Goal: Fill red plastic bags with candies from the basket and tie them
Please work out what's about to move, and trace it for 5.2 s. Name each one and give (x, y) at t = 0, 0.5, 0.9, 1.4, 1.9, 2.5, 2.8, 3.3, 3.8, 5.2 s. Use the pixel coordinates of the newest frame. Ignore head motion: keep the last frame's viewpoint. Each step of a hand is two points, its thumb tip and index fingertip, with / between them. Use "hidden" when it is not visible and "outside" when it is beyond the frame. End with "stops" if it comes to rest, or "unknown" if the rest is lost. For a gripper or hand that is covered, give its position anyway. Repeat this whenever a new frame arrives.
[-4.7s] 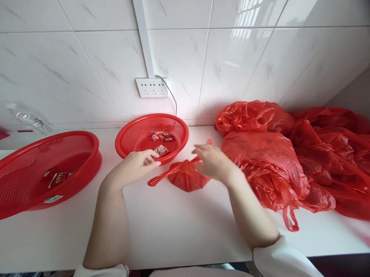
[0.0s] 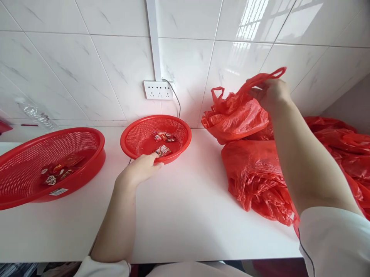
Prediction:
red plastic bag with handles: (246, 94) (223, 74) (196, 158) (193, 172) (200, 190) (192, 183) (191, 183) (182, 189) (180, 188) (176, 192)
bulging red plastic bag: (234, 123) (215, 129) stops
left hand: (162, 162)/(159, 159) (198, 160)/(196, 148) (202, 160)/(181, 132) (178, 174)/(178, 165) (185, 186)/(188, 188) (174, 201)/(175, 178) (183, 191)/(182, 195) (172, 197)/(181, 185) unknown
right hand: (267, 77)/(263, 71) (259, 71)/(250, 76) (212, 134)/(209, 136) (230, 161)/(225, 152) (195, 216)/(186, 221) (215, 175)/(216, 177) (196, 186)/(192, 189) (197, 187)/(194, 185) (196, 183)/(192, 179) (184, 197)/(173, 175)

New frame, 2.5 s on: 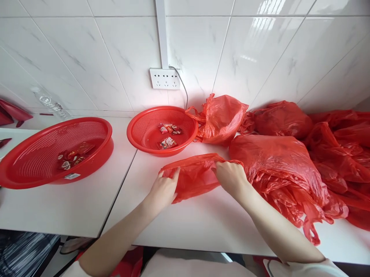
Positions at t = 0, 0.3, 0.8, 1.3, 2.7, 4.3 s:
red plastic bag with handles: (195, 175) (194, 176) (185, 181) (183, 179) (179, 183) (189, 184)
large red printed snack packet: (168, 142) (168, 142) (168, 142) (168, 142) (168, 142) (187, 146)
left hand: (176, 191)/(179, 169) (186, 183)/(184, 187) (174, 188)/(184, 177) unknown
right hand: (220, 169)/(220, 171) (199, 178)/(195, 181) (200, 179)/(197, 177) (200, 175)/(196, 171) (186, 188)/(177, 167) (185, 151)/(184, 148)

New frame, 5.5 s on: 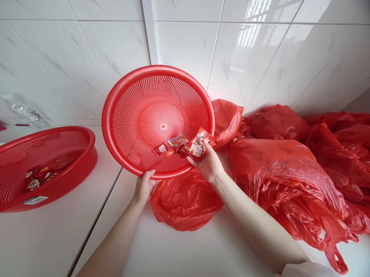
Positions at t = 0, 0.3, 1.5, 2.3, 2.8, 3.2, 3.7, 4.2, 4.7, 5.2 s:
red plastic basket: (159, 123) (157, 122) (164, 123) (187, 130) (170, 127) (169, 126) (173, 129) (174, 129) (173, 128) (171, 126)
large red printed snack packet: (198, 145) (200, 181) (196, 203) stops
small orange candy packet: (169, 152) (169, 152) (183, 163) (184, 176) (185, 187) stops
red and white candy packet: (161, 148) (161, 148) (161, 148) (175, 168) (182, 163) (183, 161) (198, 142) (197, 144) (185, 203) (185, 203)
left hand: (156, 169)/(160, 162) (155, 169)/(158, 162) (156, 171)/(158, 166) (167, 180)/(172, 174) (160, 173)/(163, 168) (158, 172)/(161, 168) (161, 175)/(162, 175) (162, 175)/(161, 176) (162, 175)/(165, 171) (160, 174)/(166, 166)
right hand: (201, 140)/(196, 140) (192, 178)/(189, 173) (185, 165)/(180, 162) (172, 180)/(170, 166) (184, 163)/(180, 166) (185, 160)/(181, 161) (196, 151)/(204, 146) (207, 140)/(202, 142) (183, 172)/(186, 180) (183, 179)/(177, 173)

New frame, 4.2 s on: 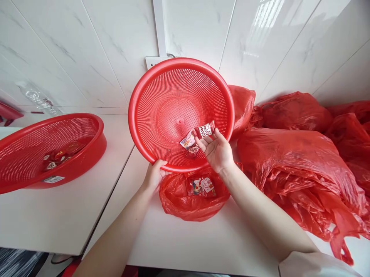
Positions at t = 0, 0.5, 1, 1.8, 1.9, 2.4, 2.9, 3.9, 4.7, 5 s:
red plastic basket: (181, 115) (179, 114) (178, 112) (180, 113) (180, 113) (179, 113) (182, 114) (189, 117) (171, 113) (172, 114)
red and white candy packet: (205, 131) (190, 189) stops
dark red candy with white label: hidden (193, 147) (192, 152) (193, 142) (193, 143) (195, 176) (198, 194) stops
dark red candy with white label: hidden hidden hidden (190, 154) (190, 154) (190, 154) (190, 161) (206, 183) stops
pale pink and yellow candy packet: (188, 140) (188, 140) (188, 140) (188, 140) (188, 140) (188, 140) (188, 140) (188, 149) (196, 145) (192, 149)
left hand: (167, 162)/(167, 162) (167, 161)/(170, 158) (166, 160)/(171, 153) (167, 160)/(174, 153) (167, 160)/(174, 153) (167, 161)/(172, 155) (167, 161)/(170, 156) (171, 163)/(176, 157) (162, 158)/(163, 157) (162, 158)/(165, 153)
right hand: (215, 127)/(209, 129) (189, 159)/(191, 167) (189, 166)/(182, 160) (198, 143)/(196, 134) (195, 149)/(194, 133) (202, 175)/(192, 170) (189, 170)/(184, 164) (190, 157)/(186, 146) (197, 142)/(195, 146) (193, 147)/(188, 150)

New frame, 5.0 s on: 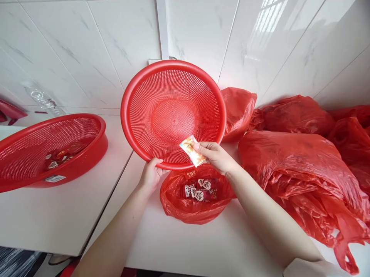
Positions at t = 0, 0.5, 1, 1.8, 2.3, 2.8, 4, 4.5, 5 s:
red plastic basket: (174, 115) (176, 117) (176, 117) (163, 114) (176, 103) (219, 63) outside (21, 186) (27, 161)
red plastic basket with sticker: (51, 152) (51, 152) (51, 152) (51, 152) (51, 152) (44, 156) hidden (152, 132) (159, 126)
pale pink and yellow candy packet: (193, 151) (198, 146) (197, 139) (196, 180) stops
left hand: (164, 159)/(166, 154) (165, 160)/(168, 155) (165, 160)/(166, 157) (156, 156)/(157, 153) (137, 150)/(146, 144) (99, 160)/(84, 158) unknown
right hand: (195, 148)/(190, 151) (194, 145)/(192, 145) (214, 129)/(196, 130) (207, 158)/(200, 150) (205, 145)/(213, 132) (233, 131)/(252, 114) (122, 200)/(116, 184) (90, 190)/(93, 169) (149, 201)/(133, 192)

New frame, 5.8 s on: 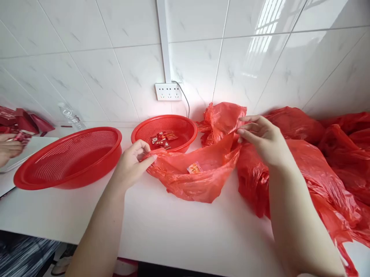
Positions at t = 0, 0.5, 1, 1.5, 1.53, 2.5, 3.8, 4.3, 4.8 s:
red plastic bag with handles: (194, 174) (184, 156) (182, 159) (188, 161) (188, 160) (173, 176) (185, 168) (183, 168) (192, 159)
left hand: (155, 156)/(150, 155) (149, 133)/(147, 124) (152, 139)/(146, 126) (172, 136)/(168, 146) (171, 135)/(170, 144) (179, 135)/(186, 142) (186, 141)/(191, 141) (178, 136)/(180, 134) (150, 139)/(157, 120)
right hand: (239, 132)/(238, 121) (221, 126)/(221, 111) (218, 133)/(216, 121) (206, 145)/(199, 145) (207, 144)/(200, 143) (198, 140)/(200, 141) (196, 135)/(193, 138) (204, 130)/(199, 142) (233, 118)/(236, 136)

